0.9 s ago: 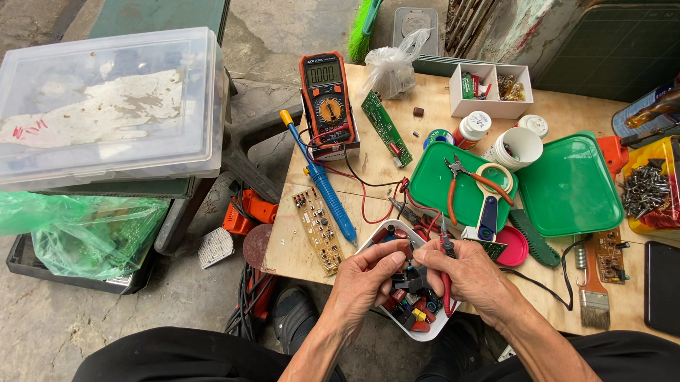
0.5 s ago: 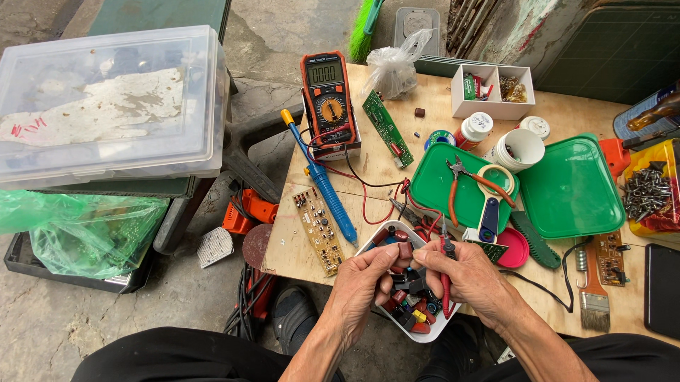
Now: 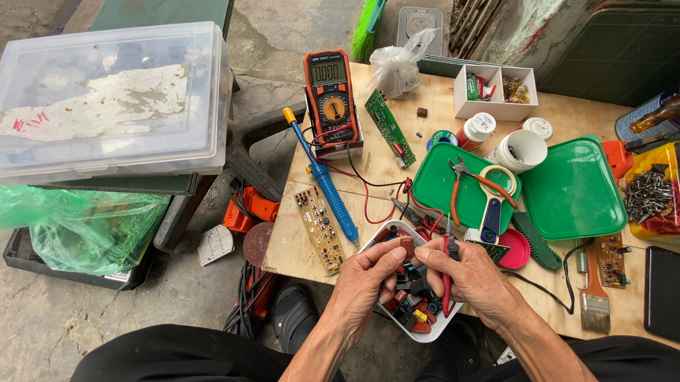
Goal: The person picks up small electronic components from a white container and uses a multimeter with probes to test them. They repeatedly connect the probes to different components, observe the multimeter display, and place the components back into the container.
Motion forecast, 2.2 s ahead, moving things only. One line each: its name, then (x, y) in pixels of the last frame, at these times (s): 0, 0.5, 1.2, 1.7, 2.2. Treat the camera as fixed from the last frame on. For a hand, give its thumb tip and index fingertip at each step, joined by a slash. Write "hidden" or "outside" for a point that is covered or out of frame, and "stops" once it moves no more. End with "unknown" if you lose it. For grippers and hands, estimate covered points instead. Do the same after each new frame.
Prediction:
left hand: (402, 252)/(410, 241) (402, 249)/(410, 243) (389, 240)/(403, 228) (398, 248)/(405, 229) (397, 249)/(404, 227)
right hand: (418, 250)/(417, 266) (413, 251)/(430, 279) (418, 244)/(422, 259) (419, 247)/(419, 253) (419, 249)/(416, 252)

